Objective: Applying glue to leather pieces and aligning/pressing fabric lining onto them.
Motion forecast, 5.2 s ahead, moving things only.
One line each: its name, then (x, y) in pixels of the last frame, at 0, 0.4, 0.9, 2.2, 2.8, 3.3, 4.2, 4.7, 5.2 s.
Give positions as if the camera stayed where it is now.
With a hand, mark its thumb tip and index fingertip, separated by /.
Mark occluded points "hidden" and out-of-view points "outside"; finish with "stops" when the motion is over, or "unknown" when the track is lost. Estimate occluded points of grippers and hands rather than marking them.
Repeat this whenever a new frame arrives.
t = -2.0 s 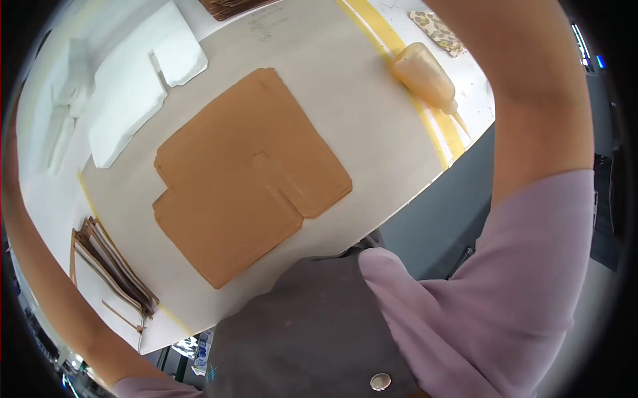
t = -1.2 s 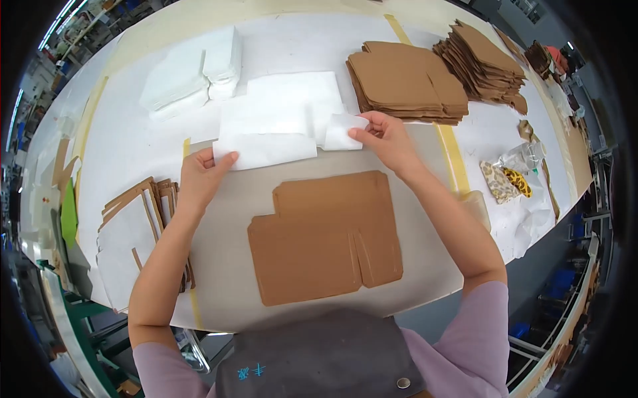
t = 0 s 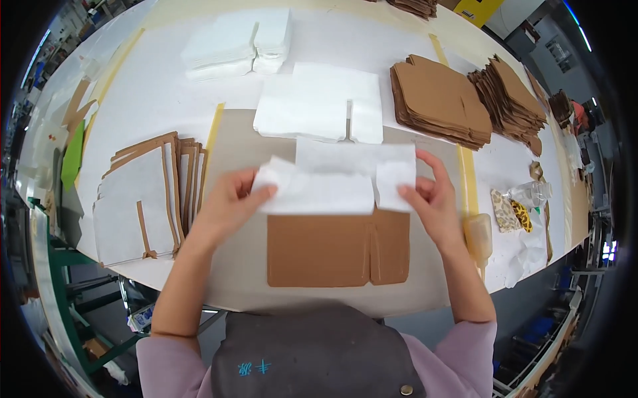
white fabric lining sheet: (337, 182) (346, 256) (347, 237) (332, 242) (354, 240) (353, 240) (340, 241) (323, 233) (321, 236)
left hand: (276, 186)/(278, 176) (268, 257)/(273, 223) (276, 235)/(284, 220) (273, 239)/(276, 224) (275, 243)/(282, 223) (276, 233)/(278, 210) (307, 251)/(312, 210) (356, 231)/(371, 197) (356, 200)/(390, 176)
right hand: (402, 188)/(414, 158) (407, 257)/(401, 238) (404, 228)/(399, 204) (394, 224)/(390, 202) (403, 228)/(398, 203) (403, 227)/(398, 202) (401, 223)/(402, 199) (396, 222)/(398, 202) (396, 207)/(398, 187)

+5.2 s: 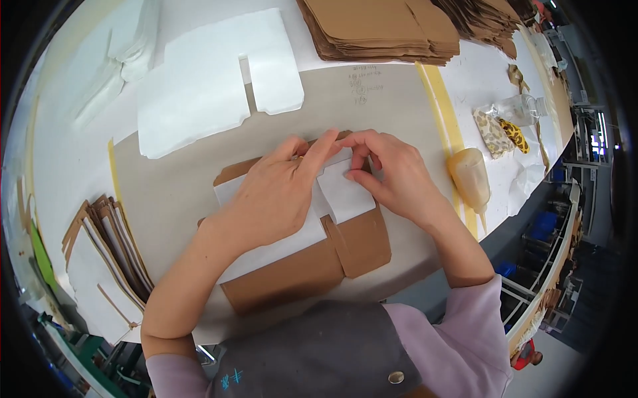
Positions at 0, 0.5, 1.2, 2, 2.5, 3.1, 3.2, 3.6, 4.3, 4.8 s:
white fabric lining sheet: (289, 209) (288, 210) (300, 215) (303, 215) (296, 217) (284, 216) (283, 221) (291, 232) (288, 220) (288, 220)
left hand: (298, 183)/(332, 139) (309, 186)/(339, 141) (315, 193)/(341, 166) (315, 192)/(341, 166) (307, 192)/(333, 159) (270, 289)/(250, 217) (267, 295)/(254, 241) (275, 297)/(283, 253) (292, 284)/(319, 264) (268, 316)/(278, 299)
right hand: (354, 173)/(349, 148) (354, 173)/(357, 163) (379, 259)/(367, 256) (382, 287)/(374, 268) (339, 278)/(329, 201) (309, 244)/(289, 179) (319, 276)/(286, 212) (345, 298)/(325, 250) (368, 290)/(346, 251) (360, 294)/(337, 261)

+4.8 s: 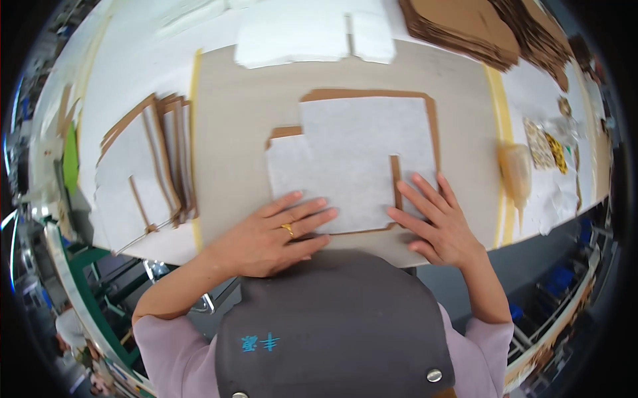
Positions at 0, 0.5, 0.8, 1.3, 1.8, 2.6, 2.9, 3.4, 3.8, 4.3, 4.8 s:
left hand: (302, 256)/(320, 238) (288, 274)/(292, 249) (289, 273)/(290, 252) (288, 283)/(288, 260) (357, 239)/(379, 211) (351, 246)/(376, 218) (349, 247)/(374, 219) (361, 249)/(385, 197) (366, 208)/(385, 148) (361, 211)/(378, 152) (356, 192)/(353, 121)
right hand: (403, 249)/(389, 210) (358, 260)/(329, 215) (331, 264)/(292, 221) (307, 246)/(279, 190) (412, 226)/(413, 197) (403, 236)/(399, 203) (404, 233)/(403, 204) (398, 225)/(411, 172) (389, 242)/(399, 183) (392, 242)/(401, 183) (380, 180)/(383, 122)

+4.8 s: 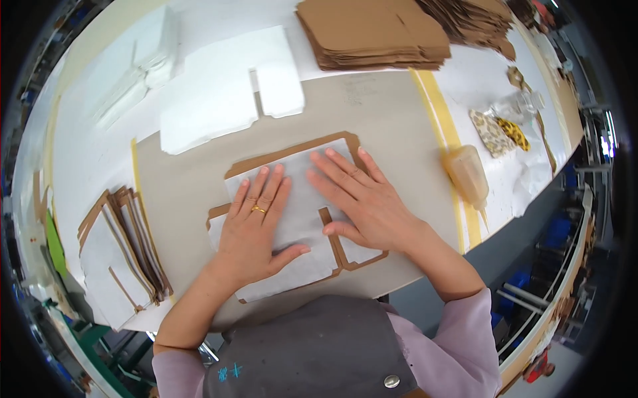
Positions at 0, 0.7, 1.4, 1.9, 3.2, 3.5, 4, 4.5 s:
left hand: (305, 245)/(285, 181) (299, 261)/(262, 200) (273, 272)/(229, 207) (268, 297)/(216, 228) (228, 267)/(194, 227) (220, 265)/(205, 234) (240, 301)/(235, 300) (241, 306)/(238, 300)
right hand: (323, 230)/(314, 175) (334, 217)/(331, 156) (355, 237)/(381, 164) (345, 270)/(353, 208) (282, 289)/(255, 267) (265, 290)/(255, 279) (263, 291)/(257, 285) (250, 288)/(252, 285)

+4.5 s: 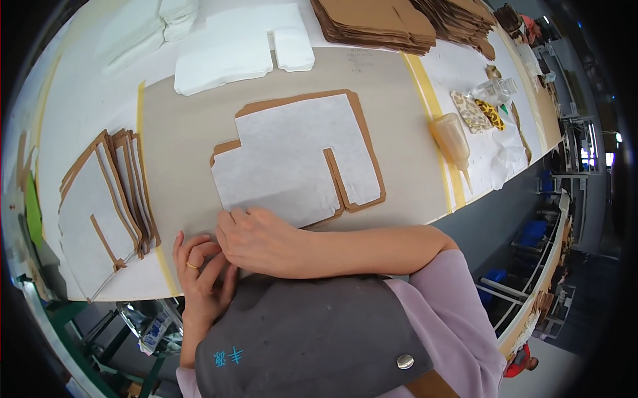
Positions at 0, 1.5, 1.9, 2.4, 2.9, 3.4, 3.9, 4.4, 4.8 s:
white fabric lining sheet: (296, 161) (295, 163) (324, 141) (287, 163) stops
brown leather piece: (297, 159) (295, 161) (291, 174) (289, 161) stops
left hand: (231, 265)/(229, 255) (244, 249)/(241, 245) (238, 249)/(235, 248) (237, 246)/(234, 245) (210, 241)/(208, 236) (283, 188)/(283, 144) (256, 130)/(252, 106) (248, 114)/(248, 105) (265, 109)/(267, 100)
right hand: (242, 243)/(245, 237) (259, 232)/(262, 226) (352, 125)/(341, 133) (283, 254)/(266, 168) (243, 278)/(210, 228) (307, 212)/(307, 149) (333, 111)/(329, 92) (315, 110)/(310, 84) (310, 97)/(304, 88)

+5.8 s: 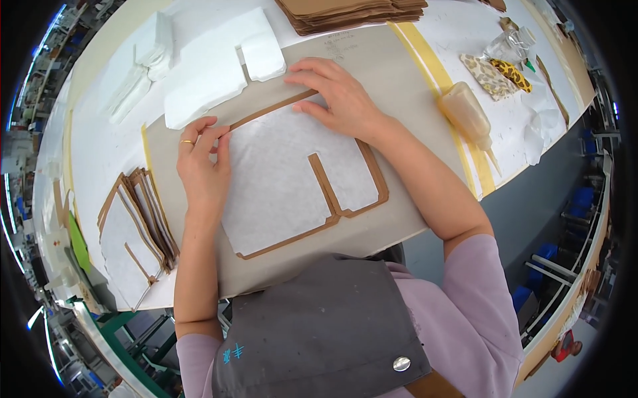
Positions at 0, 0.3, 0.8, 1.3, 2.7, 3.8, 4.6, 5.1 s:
left hand: (225, 137)/(225, 128) (209, 140)/(211, 133) (223, 153)/(212, 135) (336, 215)/(332, 196) (284, 142)/(280, 139) (298, 164)/(314, 153) (294, 184)/(317, 175) (291, 172)/(316, 152)
right hand: (298, 105)/(290, 80) (302, 87)/(300, 59) (318, 127)/(314, 112) (372, 194)/(370, 147) (380, 193)/(378, 141) (371, 159)/(360, 156) (362, 145)/(350, 143) (377, 194)/(356, 185)

